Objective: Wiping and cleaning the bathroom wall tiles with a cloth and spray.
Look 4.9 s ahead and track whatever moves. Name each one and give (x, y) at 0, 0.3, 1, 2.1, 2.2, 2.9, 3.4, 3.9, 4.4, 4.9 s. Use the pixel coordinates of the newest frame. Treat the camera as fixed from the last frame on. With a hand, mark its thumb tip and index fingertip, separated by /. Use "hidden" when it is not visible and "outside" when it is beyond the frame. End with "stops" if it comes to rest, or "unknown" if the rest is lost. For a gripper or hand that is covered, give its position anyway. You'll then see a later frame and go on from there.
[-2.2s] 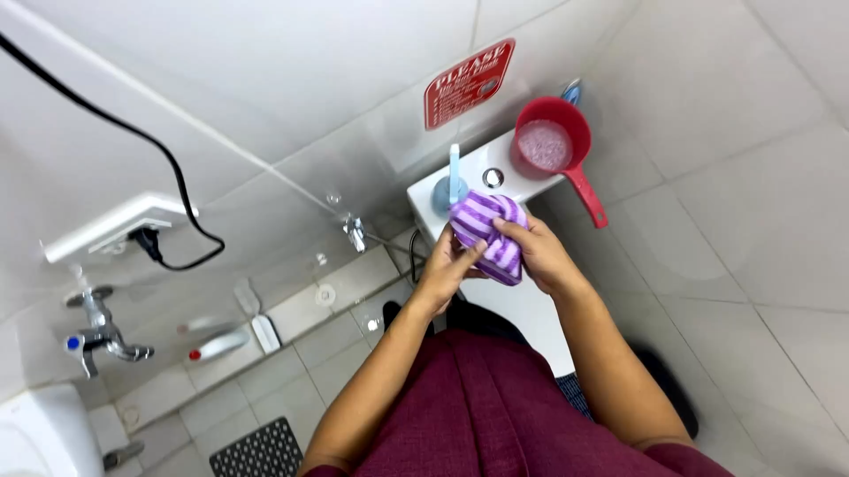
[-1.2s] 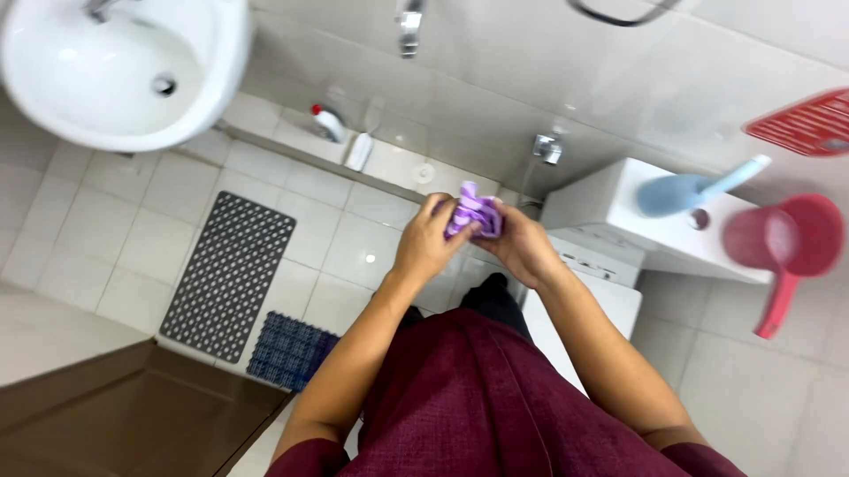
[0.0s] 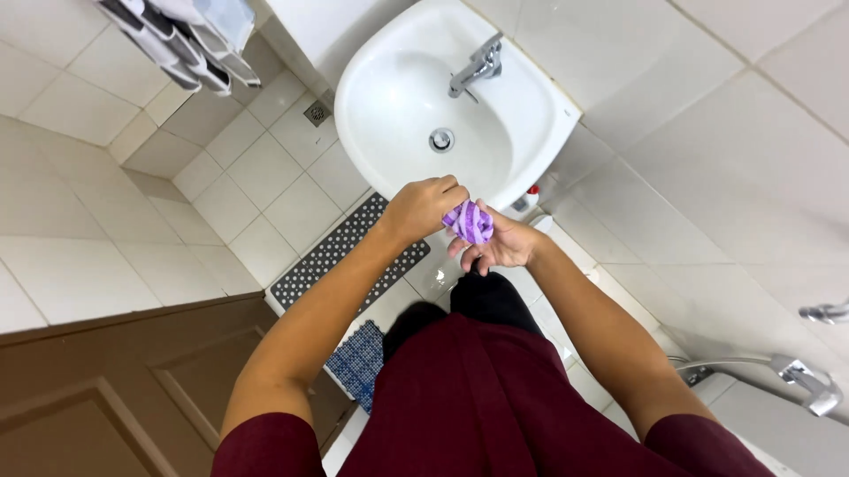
purple striped cloth: (468, 223) (444, 161) (440, 134) (410, 143) (409, 151) (415, 146) (428, 144) (426, 151) (443, 144) (530, 256)
left hand: (458, 209)/(455, 201) (443, 138)/(439, 134) (427, 138)/(424, 138) (414, 136)/(419, 128) (410, 137)/(430, 129) (409, 165)/(394, 151) (415, 146)/(425, 136) (412, 144)/(407, 141) (443, 151)/(422, 147) (511, 245)/(560, 216)
right hand: (477, 196)/(450, 222) (441, 159)/(453, 174) (453, 132)/(456, 137) (393, 135)/(394, 140) (385, 145)/(384, 155) (420, 130)/(430, 138) (440, 139)/(429, 154) (432, 163)/(437, 176) (458, 142)/(464, 150) (528, 277)/(530, 261)

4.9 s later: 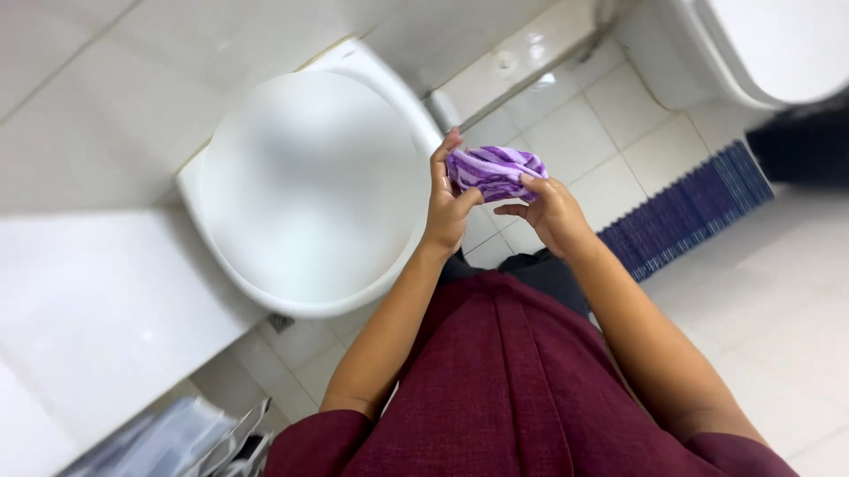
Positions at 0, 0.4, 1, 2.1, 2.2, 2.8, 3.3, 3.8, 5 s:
purple striped cloth: (495, 172) (705, 176) outside outside outside outside outside outside outside
left hand: (480, 190)/(457, 135) (681, 178)/(696, 140) outside outside outside outside outside outside outside
right hand: (518, 179)/(500, 170) (727, 199)/(707, 183) outside outside outside outside outside outside outside

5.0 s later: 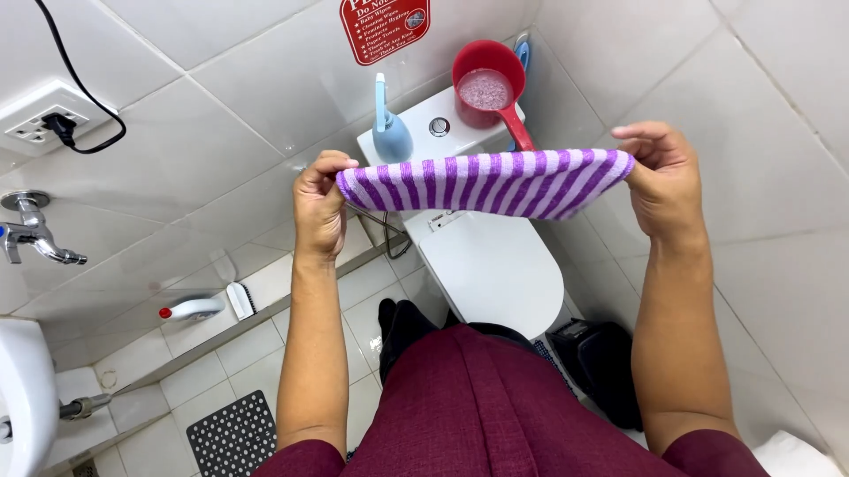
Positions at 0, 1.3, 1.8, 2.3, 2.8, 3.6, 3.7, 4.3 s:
purple striped cloth: (484, 182) (508, 207) (489, 192) (487, 179) (470, 187) (464, 157) (473, 172) (475, 179)
left hand: (350, 177)/(350, 167) (445, 204)/(460, 210) (398, 212)/(405, 205) (406, 207)/(396, 187) (377, 187)/(366, 166) (390, 151)/(387, 148) (457, 181)/(457, 174) (463, 197)/(461, 183)
right hand: (615, 154)/(619, 134) (552, 175)/(546, 133) (574, 175)/(578, 153) (568, 179)/(579, 146) (570, 182)/(566, 172) (544, 144)/(547, 138) (488, 185)/(487, 175) (473, 200)/(478, 190)

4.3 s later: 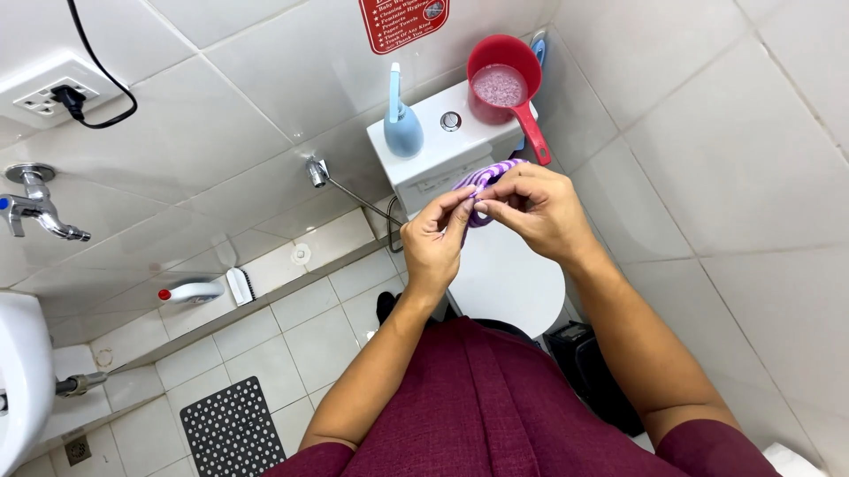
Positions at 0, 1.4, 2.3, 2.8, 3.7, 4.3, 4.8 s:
purple striped cloth: (486, 184) (453, 220) (332, 223) (295, 242) outside outside outside
light blue spray bottle: (402, 125) (402, 125) (402, 125) (379, 154) (349, 111) (413, 69) (424, 78)
left hand: (472, 202)/(471, 187) (399, 223)/(418, 219) (303, 226)/(330, 214) (273, 237)/(299, 237) outside outside outside
right hand: (482, 205)/(488, 196) (456, 201)/(447, 203) (395, 167)/(431, 111) (371, 127)/(377, 90) (341, 79)/(339, 40) (404, 12)/outside (420, 17)/outside

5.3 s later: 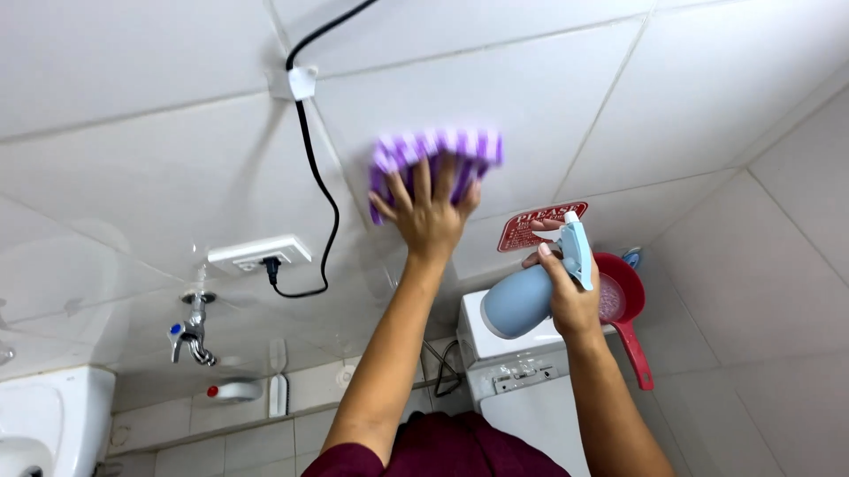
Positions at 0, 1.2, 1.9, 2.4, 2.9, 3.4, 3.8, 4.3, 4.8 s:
purple striped cloth: (432, 166) (512, 204) (452, 300) (468, 321) (468, 328) (465, 332) (464, 329) (511, 277) (624, 219)
light blue spray bottle: (531, 290) (520, 307) (543, 300) (521, 278) (525, 277) (538, 269) (524, 284) (533, 281) (533, 281)
left hand: (479, 186)/(450, 152) (500, 225)/(536, 209) (429, 296)/(445, 282) (454, 313)/(467, 306) (461, 324)/(465, 311) (466, 334)/(466, 315) (465, 331)/(463, 312) (511, 277)/(512, 254) (544, 182)/(554, 159)
right hand: (541, 251)/(544, 224) (534, 264)/(534, 240) (551, 259)/(553, 254) (510, 262)/(532, 247) (518, 269)/(524, 246) (548, 246)/(551, 235) (528, 267)/(546, 251) (528, 317)/(548, 291) (594, 211)/(604, 208)

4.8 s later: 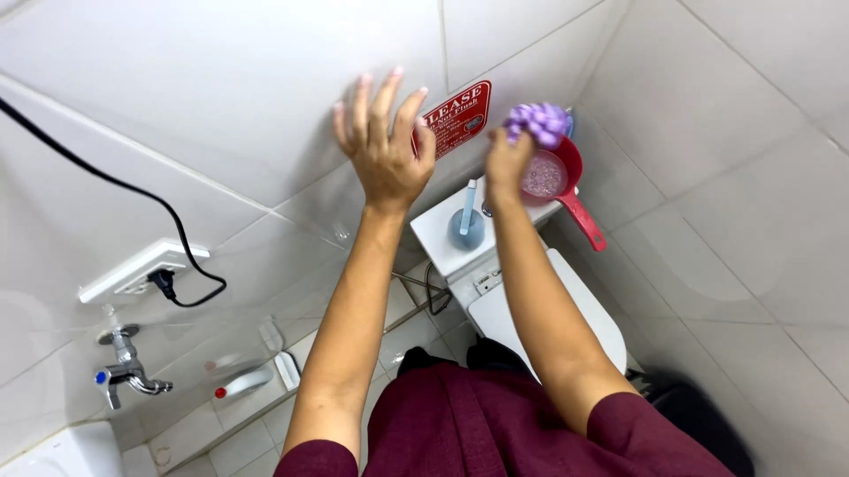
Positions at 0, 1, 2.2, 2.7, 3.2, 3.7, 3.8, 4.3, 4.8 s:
purple striped cloth: (536, 125) (619, 25) (545, 112) (502, 137) (518, 104) (567, 19) (599, 6) (622, 26) (571, 94)
left hand: (419, 122)/(418, 92) (432, 167)/(408, 122) (466, 225)/(453, 211) (466, 227)/(451, 207) stops
right hand: (503, 127)/(513, 119) (601, 22)/(622, 21) (560, 90)/(556, 107) (522, 117)/(516, 131) (521, 89)/(536, 102) (545, 32)/(579, 21) (566, 21)/outside (616, 18)/(629, 23) (590, 66)/(567, 66)

